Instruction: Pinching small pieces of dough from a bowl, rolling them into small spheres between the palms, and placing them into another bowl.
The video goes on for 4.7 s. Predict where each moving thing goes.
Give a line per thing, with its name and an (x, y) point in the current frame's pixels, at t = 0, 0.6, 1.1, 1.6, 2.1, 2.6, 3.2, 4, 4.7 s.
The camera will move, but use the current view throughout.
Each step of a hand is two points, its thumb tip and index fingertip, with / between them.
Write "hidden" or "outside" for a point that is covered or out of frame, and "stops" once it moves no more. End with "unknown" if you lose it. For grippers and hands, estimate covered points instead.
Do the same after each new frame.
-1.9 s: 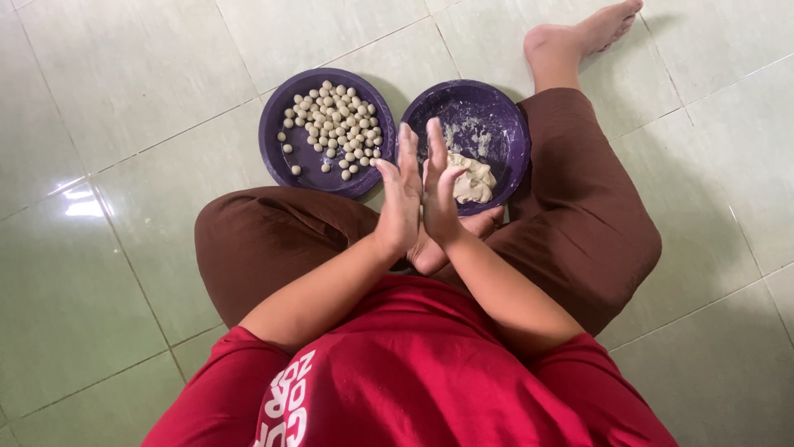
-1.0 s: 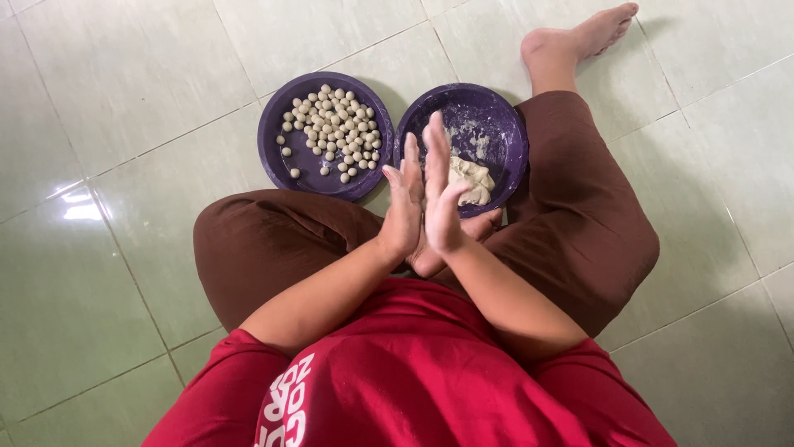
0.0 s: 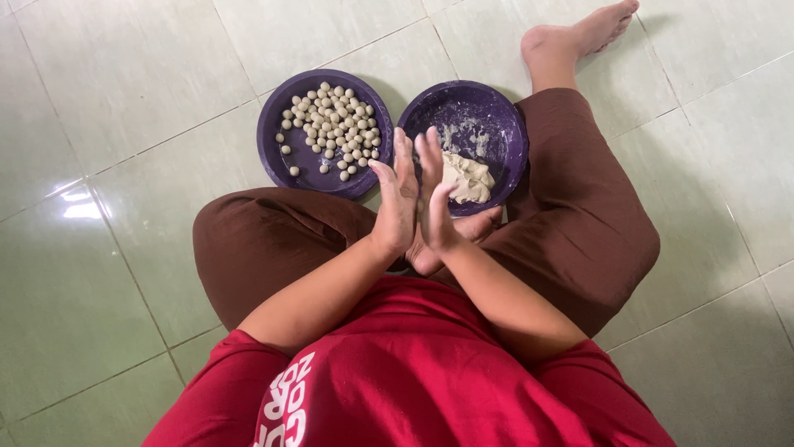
small dough ball: hidden hidden hidden hidden hidden hidden (473, 168) (398, 199) hidden
large lump of dough: (466, 178) (466, 178) (466, 178) (466, 178) (446, 175) (442, 173) (457, 175) stops
left hand: (387, 160)/(405, 126) (379, 159)/(407, 131) (370, 155)/(425, 147) (406, 172)/(414, 154) (286, 134)/(283, 126) (308, 136)/(297, 128) (317, 143)/(315, 139) (356, 145)/(424, 141) (381, 203)/(397, 161)
right hand: (450, 186)/(424, 133) (451, 192)/(413, 132) (437, 187)/(408, 134) (460, 148)/(451, 133) (456, 188)/(457, 165) (459, 180)/(455, 173) (464, 175)/(464, 165) (397, 198)/(393, 198) (424, 213)/(378, 164)

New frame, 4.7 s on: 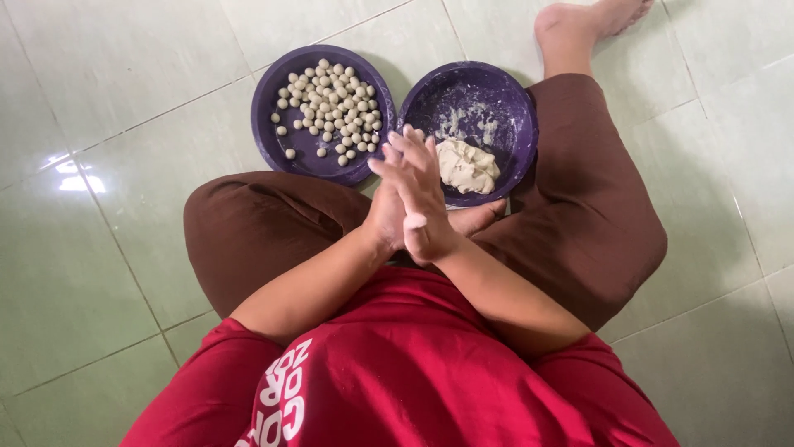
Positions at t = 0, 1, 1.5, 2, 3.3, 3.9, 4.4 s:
left hand: (387, 191)/(404, 148) (395, 158)/(409, 117) (392, 160)/(410, 119) (381, 156)/(403, 115) (392, 150)/(418, 116) (374, 158)/(402, 113) (391, 163)/(413, 121)
right hand: (433, 203)/(386, 151) (475, 154)/(451, 117) (489, 164)/(450, 111) (465, 182)/(434, 129) (461, 176)/(433, 121) (449, 177)/(424, 123) (442, 180)/(416, 128)

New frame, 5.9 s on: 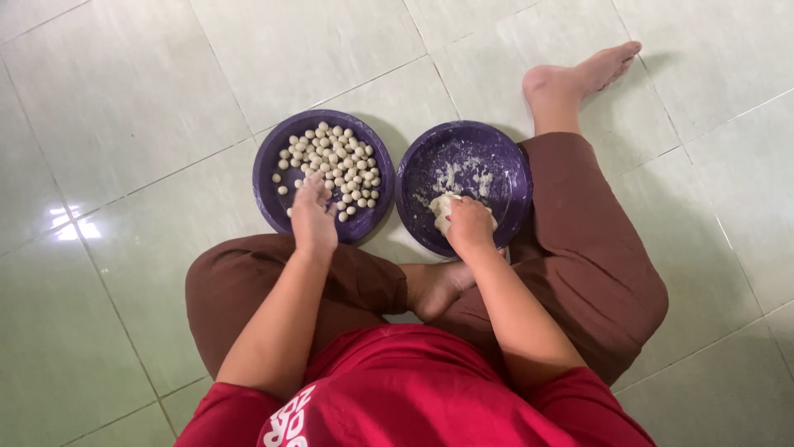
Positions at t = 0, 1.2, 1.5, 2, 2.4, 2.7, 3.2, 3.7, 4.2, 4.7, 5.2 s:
left hand: (305, 177)/(316, 171) (374, 194)/(401, 195) (361, 191)/(391, 193) (395, 194)/(424, 213) (410, 195)/(392, 189) (379, 213)/(398, 188) (363, 209)/(386, 175) (387, 219)/(397, 182) (378, 209)/(382, 173) (388, 218)/(397, 181) (382, 212)/(386, 175)
right hand: (454, 223)/(457, 215) (398, 228)/(394, 218) (387, 242)/(380, 243) (397, 250)/(369, 207) (411, 256)/(381, 199) (430, 236)/(401, 179) (425, 238)/(397, 183) (429, 232)/(403, 180) (421, 235)/(398, 185) unknown

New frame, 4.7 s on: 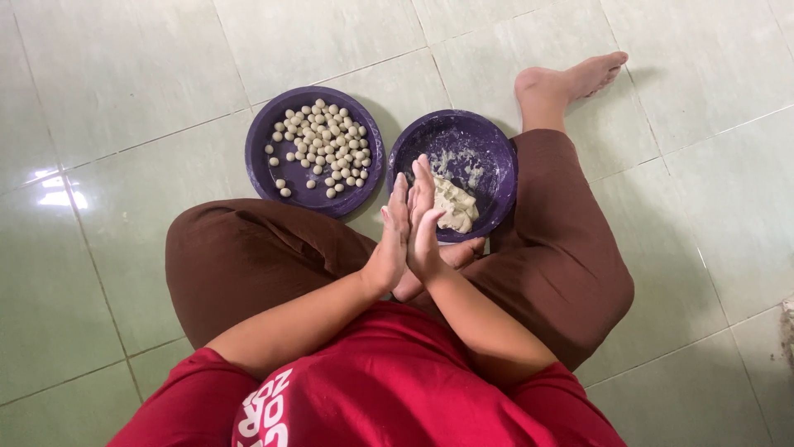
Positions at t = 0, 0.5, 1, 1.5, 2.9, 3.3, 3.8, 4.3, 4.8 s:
large lump of dough: (452, 205) (452, 205) (452, 205) (452, 205) (452, 205) (452, 205) (437, 197) stops
left hand: (388, 201)/(399, 166) (382, 195)/(388, 159) (383, 205)/(394, 171) (384, 202)/(396, 170) (378, 193)/(396, 202) (265, 141)/(283, 137) (369, 206)/(363, 190) (359, 197)/(362, 199) (365, 204)/(366, 194)

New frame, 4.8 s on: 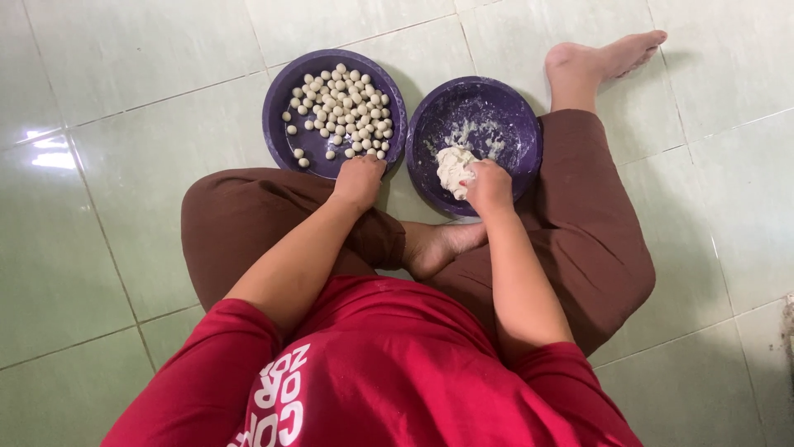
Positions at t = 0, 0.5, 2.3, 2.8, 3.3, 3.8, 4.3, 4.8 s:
large lump of dough: (457, 170) (471, 185) stops
left hand: (377, 178)/(378, 168) (392, 177)/(391, 162) (397, 159)/(418, 131) (414, 176)/(432, 141) (421, 184)/(424, 133) (419, 195)/(433, 149) (409, 177)/(417, 136) (406, 179)/(418, 136)
right hand: (473, 182)/(469, 172) (473, 181)/(472, 172) (466, 208)/(447, 141) (476, 206)/(450, 144) (502, 209)/(463, 138) (479, 207)/(458, 140) (465, 217)/(452, 156) (461, 205)/(449, 148)

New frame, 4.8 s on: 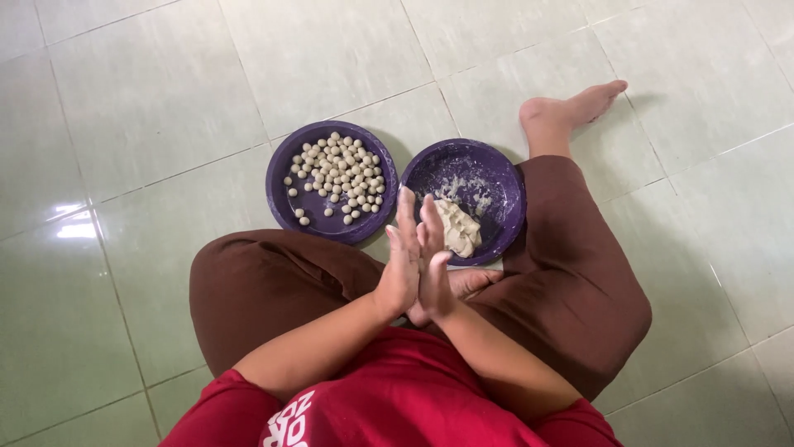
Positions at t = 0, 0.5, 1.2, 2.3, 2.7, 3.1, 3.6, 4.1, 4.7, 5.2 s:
small dough ball: hidden hidden hidden (422, 247) (414, 251) (363, 224) (311, 197) hidden hidden hidden
large lump of dough: (458, 227) (458, 227) (458, 227) (458, 227) (458, 227) (458, 227) (458, 227) (443, 219) (445, 219) (450, 223)
left hand: (396, 225)/(406, 185) (408, 231)/(418, 195) (410, 226)/(421, 189) (380, 200)/(409, 174) (381, 203)/(412, 180) (375, 213)/(407, 219) (282, 171)/(288, 167) (335, 183)/(346, 187) stops
right hand: (452, 245)/(437, 193) (464, 240)/(442, 190) (468, 241)/(441, 189) (453, 236)/(428, 186) (450, 228)/(427, 180) (393, 233)/(393, 196) (477, 224)/(482, 201) (443, 234)/(446, 204) (448, 234)/(455, 221) (456, 229)/(467, 219)

